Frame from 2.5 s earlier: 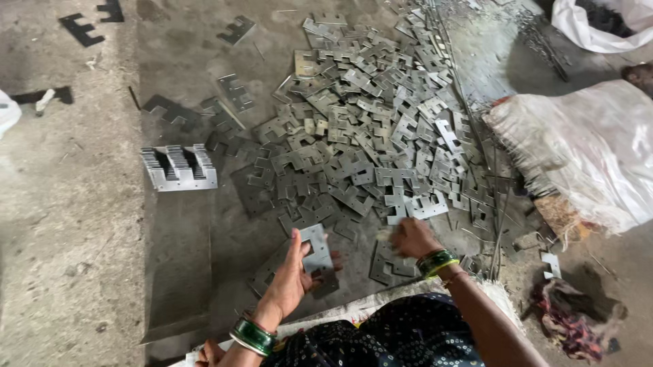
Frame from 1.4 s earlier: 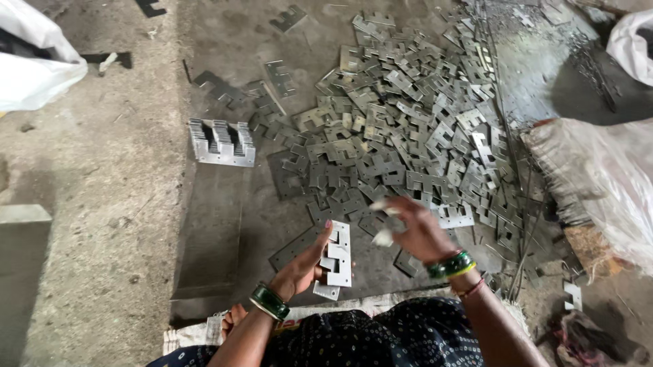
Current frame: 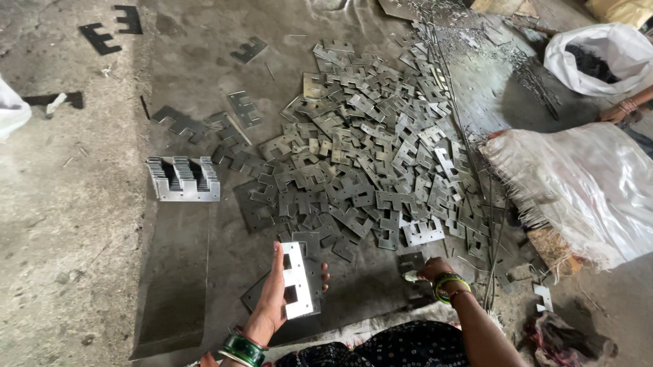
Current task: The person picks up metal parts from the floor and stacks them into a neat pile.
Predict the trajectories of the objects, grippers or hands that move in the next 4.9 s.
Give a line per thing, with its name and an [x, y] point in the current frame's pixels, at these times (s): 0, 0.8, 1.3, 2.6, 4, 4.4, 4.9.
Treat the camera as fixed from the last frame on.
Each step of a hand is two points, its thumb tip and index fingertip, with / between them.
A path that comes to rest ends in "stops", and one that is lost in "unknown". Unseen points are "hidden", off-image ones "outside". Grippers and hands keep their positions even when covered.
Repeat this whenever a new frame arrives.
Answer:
bunch of E-shaped metal plates: [299, 278] [299, 260] [289, 241] [277, 254] [269, 244] [274, 247] [263, 244]
left hand: [275, 243]/[315, 253] [281, 252]/[281, 231] [258, 222]/[285, 221] [249, 231]/[278, 226] [244, 234]/[254, 234] [241, 236]/[252, 230] [223, 234]/[248, 227]
right hand: [414, 271]/[422, 264] [406, 198]/[398, 188] [358, 137]/[351, 131] [307, 211]/[326, 198] [308, 219]/[310, 211] [311, 217]/[304, 204] [310, 210]/[313, 197]

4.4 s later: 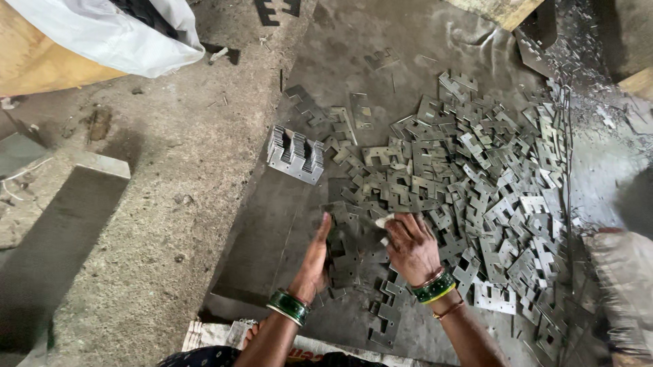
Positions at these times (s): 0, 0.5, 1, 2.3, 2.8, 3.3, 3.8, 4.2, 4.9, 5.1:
bunch of E-shaped metal plates: [345, 245] [340, 238] [341, 247] [339, 239] [342, 240] [337, 241] [336, 239] [333, 238] [334, 243] [334, 246]
E-shaped metal plate: hidden hidden hidden [371, 229] [383, 230] [404, 223] [404, 217] [403, 215] [402, 219] [395, 225]
left hand: [325, 222]/[327, 220] [313, 214]/[330, 216] [322, 221]/[333, 223] [355, 238]/[353, 236] [356, 240]/[353, 234] [333, 222]/[335, 223] [299, 216]/[349, 220] [296, 217]/[347, 221] [299, 214]/[345, 217] [301, 215]/[350, 226]
right hand: [393, 232]/[392, 218] [383, 223]/[389, 212] [390, 261]/[388, 254] [403, 267]/[397, 253] [399, 246]/[395, 235] [398, 249]/[404, 238] [401, 245]/[398, 228] stops

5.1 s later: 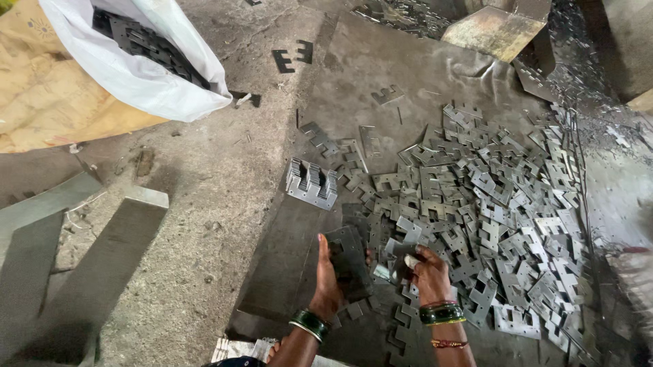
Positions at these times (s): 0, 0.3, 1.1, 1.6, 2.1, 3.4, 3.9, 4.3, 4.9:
bunch of E-shaped metal plates: [348, 262] [348, 262] [346, 262] [347, 262] [359, 277] [371, 293] [367, 292] [363, 280] [358, 273]
E-shaped metal plate: [406, 245] [407, 244] [374, 161] [347, 93] stops
E-shaped metal plate: hidden hidden hidden hidden hidden [458, 365] [417, 320] hidden hidden
left hand: [318, 235]/[362, 244] [318, 233]/[355, 241] [335, 235]/[349, 242] [333, 237]/[353, 245] [359, 254]/[373, 270] [364, 261]/[362, 265] [369, 260]/[375, 265] [361, 258]/[362, 262] [361, 256]/[358, 259]
right hand: [414, 266]/[412, 246] [413, 264]/[415, 250] [339, 163]/[342, 138] [425, 338]/[440, 324] [428, 316]/[433, 296] [453, 356]/[485, 341] [446, 312]/[445, 302] [364, 304]/[366, 291] [376, 293]/[388, 285]

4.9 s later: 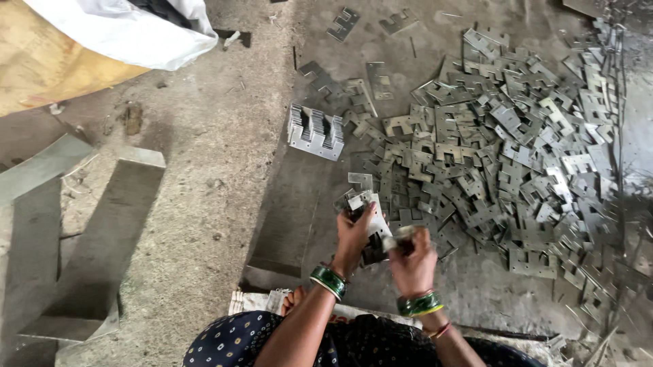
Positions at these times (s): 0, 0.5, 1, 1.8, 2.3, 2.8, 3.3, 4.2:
bunch of E-shaped metal plates: [369, 222] [369, 226] [367, 228] [365, 217] [373, 219] [368, 223] [368, 222] [349, 215]
left hand: [372, 205]/[368, 208] [367, 198]/[378, 208] [373, 207]/[376, 211] [359, 191]/[366, 197] [355, 189]/[378, 205] [351, 192]/[379, 209] [362, 195]/[376, 205] [352, 180]/[363, 195]
right hand: [388, 241]/[400, 233] [452, 261]/[463, 242] [426, 238]/[431, 225] [432, 182]/[434, 164] [411, 225]/[395, 208] [427, 212]/[439, 190] [423, 212]/[445, 197] [402, 214]/[399, 198]

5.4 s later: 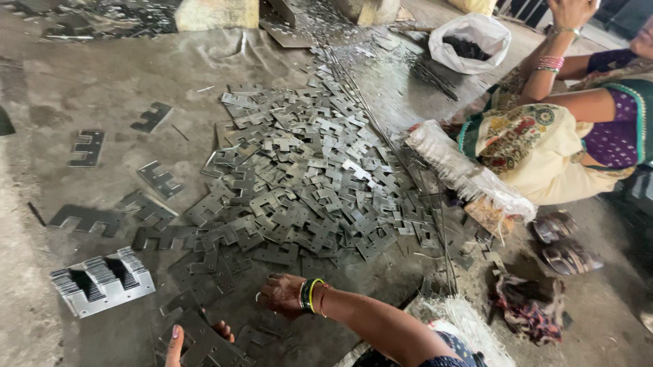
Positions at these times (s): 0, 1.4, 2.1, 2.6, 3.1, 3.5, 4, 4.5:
bunch of E-shaped metal plates: [207, 345] [203, 343] [206, 343] [219, 359] [224, 351] [219, 351] [188, 353] [201, 353]
E-shaped metal plate: hidden hidden hidden [278, 326] [270, 293] hidden hidden hidden
left hand: [173, 318]/[202, 306] [189, 309]/[212, 298] [191, 313]/[217, 305] [208, 349]/[196, 321] [200, 331]/[222, 320] [203, 335]/[221, 327] [159, 341]/[185, 326] [177, 338]/[204, 326]
right hand: [270, 314]/[258, 301] [248, 301]/[218, 282] [283, 337]/[278, 325] [293, 323]/[287, 304] [290, 295]/[279, 284] [259, 290]/[244, 276] [271, 319]/[261, 317] [281, 317]/[281, 295]

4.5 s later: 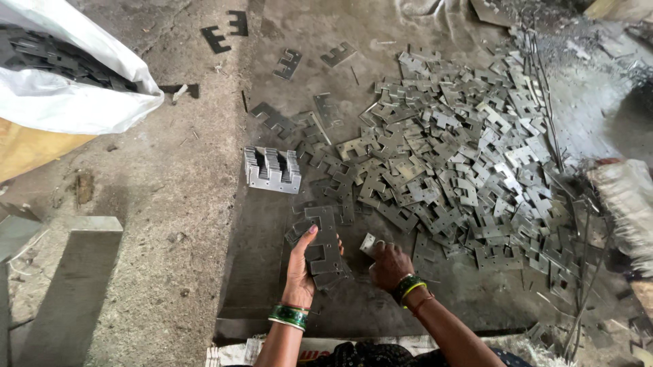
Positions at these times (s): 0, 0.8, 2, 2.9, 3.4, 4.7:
bunch of E-shaped metal plates: [322, 248] [344, 258] [343, 266] [345, 259] [324, 233] [268, 170]
left hand: [313, 227]/[330, 231] [354, 262]/[350, 243] [302, 232]/[323, 228] [309, 229]/[327, 224] [285, 212]/[294, 203] [276, 203]/[289, 201]
right hand: [375, 263]/[382, 247] [388, 273]/[388, 245] [361, 278]/[361, 248] [346, 279]/[357, 237] [325, 256]/[344, 221] [339, 216]/[340, 193]

